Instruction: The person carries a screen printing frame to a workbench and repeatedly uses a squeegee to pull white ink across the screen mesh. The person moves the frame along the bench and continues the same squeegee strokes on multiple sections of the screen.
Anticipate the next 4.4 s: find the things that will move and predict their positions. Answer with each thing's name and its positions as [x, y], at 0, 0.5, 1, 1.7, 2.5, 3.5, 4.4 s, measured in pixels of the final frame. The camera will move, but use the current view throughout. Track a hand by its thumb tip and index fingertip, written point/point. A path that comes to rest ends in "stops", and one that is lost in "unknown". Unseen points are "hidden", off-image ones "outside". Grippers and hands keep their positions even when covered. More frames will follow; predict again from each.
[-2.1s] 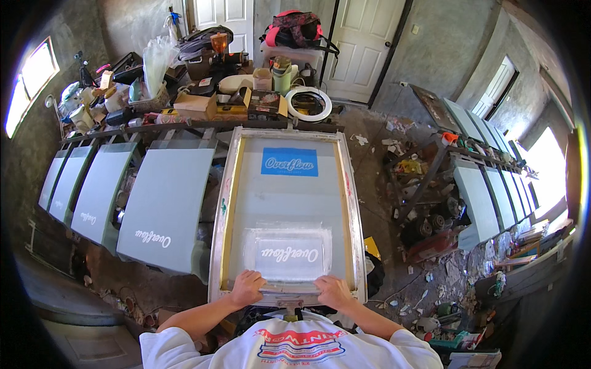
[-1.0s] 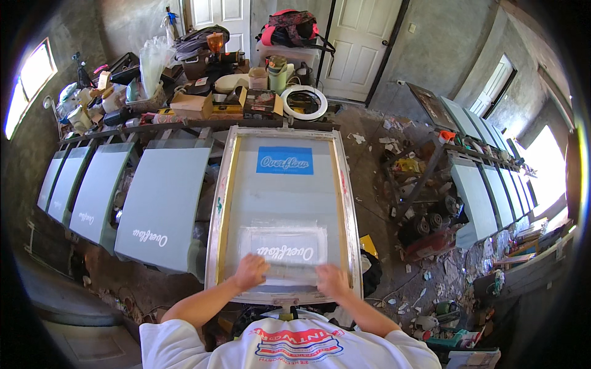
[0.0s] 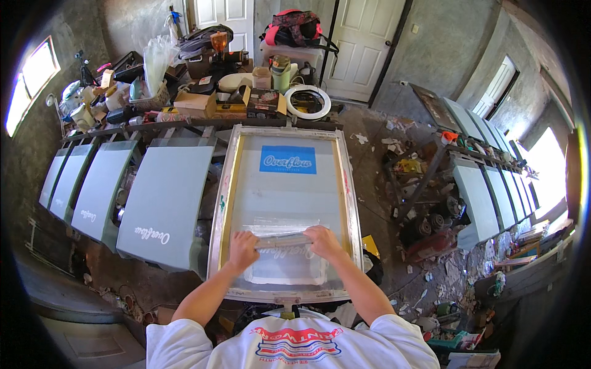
screen printing frame with silver edges: [286, 208] [286, 208] [286, 208] [286, 208] [286, 208] [288, 213] [334, 210]
metal-handled squeegee: [283, 242] [283, 267] [289, 242] [286, 267] [287, 293] [304, 305] [304, 305]
left hand: [255, 248]/[258, 242] [255, 269]/[259, 261] [261, 249]/[264, 241] [257, 275]/[260, 268] [251, 298]/[259, 291] [215, 269]/[211, 276] [234, 270]/[234, 277]
right hand: [312, 240]/[304, 233] [312, 279]/[309, 271] [318, 243]/[311, 232] [318, 270]/[310, 260] [318, 298]/[312, 287] [364, 269]/[362, 273] [391, 294]/[392, 291]

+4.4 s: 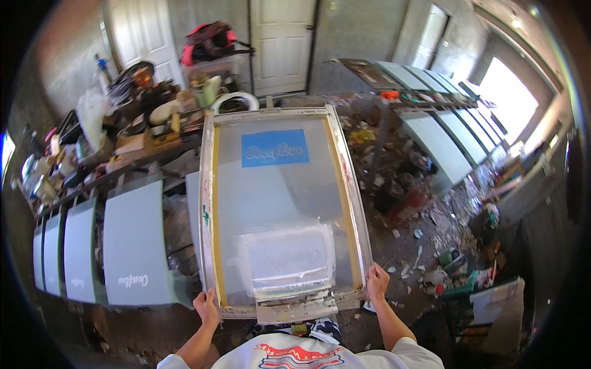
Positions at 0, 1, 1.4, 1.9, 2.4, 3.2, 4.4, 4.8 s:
screen printing frame with silver edges: [281, 205] [459, 238] [468, 226] [462, 168] [451, 151] [446, 150] [442, 148] [449, 145]
metal-handled squeegee: [295, 306] [295, 306] [295, 306] [295, 306] [295, 306] [295, 306] [295, 306] [466, 181]
left hand: [211, 291]/[214, 298] [373, 235]/[365, 242] [397, 226]/[392, 233] [408, 189]/[406, 196] [413, 186]/[412, 192] [437, 201]/[437, 208] [434, 195]/[429, 199] [464, 192]/[462, 185]
right hand: [373, 268]/[373, 264] [449, 326]/[450, 324] [462, 308]/[463, 306] [485, 231]/[485, 229] [484, 196]/[483, 193] [475, 172]/[473, 171] [468, 167]/[467, 164] [474, 183]/[470, 177]

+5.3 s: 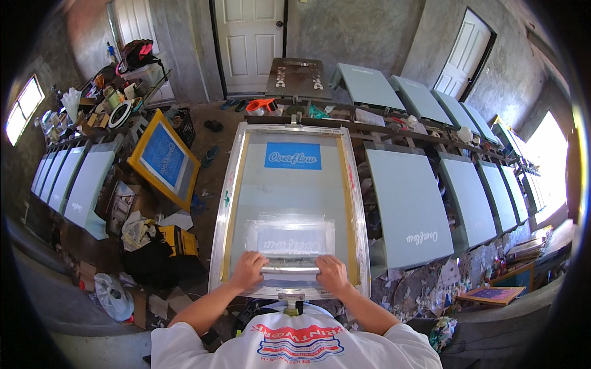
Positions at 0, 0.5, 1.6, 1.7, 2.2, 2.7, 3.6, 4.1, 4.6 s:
metal-handled squeegee: [291, 266] [290, 250] [291, 278] [291, 276] [292, 276] [294, 245] [296, 270] [294, 296] [475, 271]
left hand: [261, 272]/[266, 262] [262, 255]/[265, 250] [264, 286]/[269, 275] [264, 281]/[270, 271] [265, 283]/[268, 271] [265, 251]/[268, 242] [264, 278]/[268, 270] [235, 273]/[236, 264] [216, 258]/[217, 263]
right hand: [320, 271]/[319, 264] [323, 252]/[317, 246] [321, 281]/[317, 274] [321, 279]/[317, 272] [322, 277]/[319, 270] [324, 244]/[318, 237] [324, 276]/[320, 268] [325, 301]/[318, 287] [374, 262]/[371, 263]

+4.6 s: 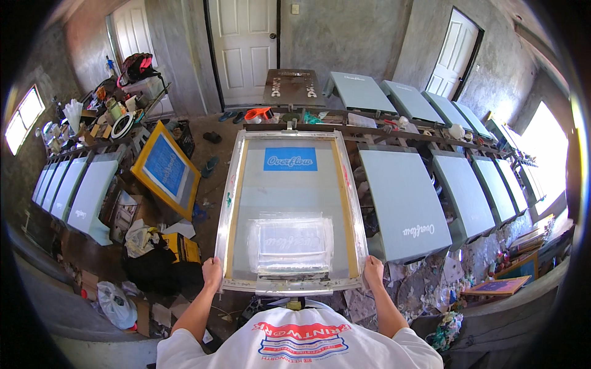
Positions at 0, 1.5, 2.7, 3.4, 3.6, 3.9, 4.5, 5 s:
screen printing frame with silver edges: [291, 205] [330, 178] [423, 184] [416, 202] [412, 205] [407, 203] [402, 201] [399, 202]
left hand: [216, 257]/[217, 263] [234, 219]/[237, 219] [398, 253]/[397, 248] [348, 258]/[350, 260] [347, 264]/[352, 270] [342, 264]/[347, 271] [345, 256]/[345, 262] [342, 257]/[338, 263]
right hand: [369, 257]/[367, 259] [404, 252]/[404, 248] [460, 244]/[460, 249] [464, 246]/[460, 252] [461, 244]/[457, 249] [458, 239]/[454, 245] [452, 238]/[447, 242] [448, 239]/[445, 241]

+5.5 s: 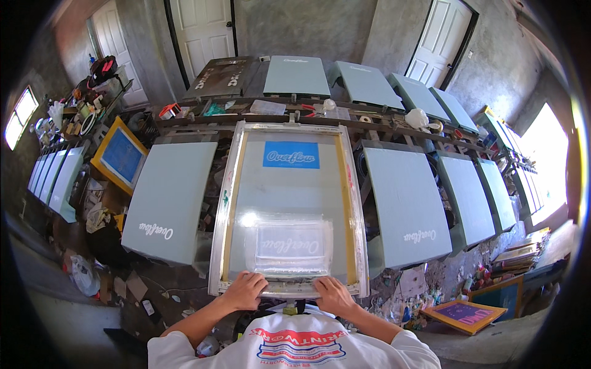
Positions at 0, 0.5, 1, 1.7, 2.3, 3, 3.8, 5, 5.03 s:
screen printing frame with silver edges: [290, 204] [290, 204] [290, 204] [290, 204] [290, 204] [295, 203] [303, 203] [412, 207] [412, 207]
metal-handled squeegee: [291, 287] [294, 228] [294, 259] [293, 231] [291, 268] [412, 280] stops
left hand: [258, 297]/[265, 286] [263, 231]/[267, 224] [264, 264]/[267, 255] [264, 239]/[267, 233] [264, 274]/[264, 265] [213, 262]/[211, 263] [212, 261]/[215, 271] [355, 274]/[353, 284] [355, 274]/[352, 284]
right hand: [320, 297]/[316, 284] [325, 233]/[320, 228] [327, 261]/[321, 253] [324, 235]/[318, 227] [326, 273]/[320, 264] [369, 267]/[373, 260] [380, 270]/[381, 263] [457, 251]/[456, 246] [456, 251]/[456, 246]

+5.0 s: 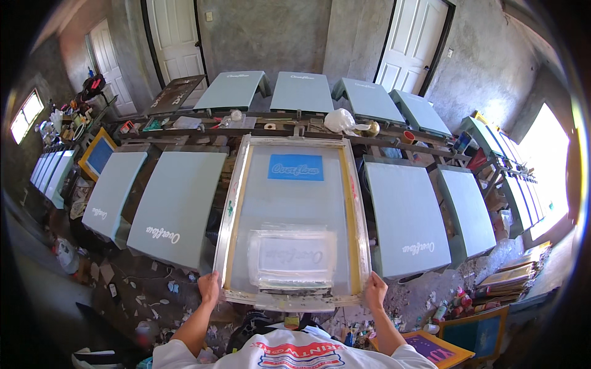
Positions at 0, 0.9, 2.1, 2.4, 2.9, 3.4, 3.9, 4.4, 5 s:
metal-handled squeegee: [295, 302] [295, 302] [298, 244] [298, 241] [295, 231] [303, 252] [301, 290] [290, 255] [300, 255]
left hand: [215, 272]/[216, 282] [219, 264]/[217, 275] [270, 248]/[275, 243] [270, 248]/[274, 241] [268, 237]/[272, 231] [273, 260]/[275, 254] [273, 285]/[275, 276] [263, 261]/[266, 254] [273, 259]/[276, 251]
right hand: [371, 279]/[373, 273] [369, 274]/[369, 269] [329, 247]/[327, 243] [329, 243]/[324, 238] [325, 236]/[320, 232] [334, 252]/[331, 250] [334, 286]/[329, 278] [321, 259]/[317, 253] [332, 259]/[327, 253]

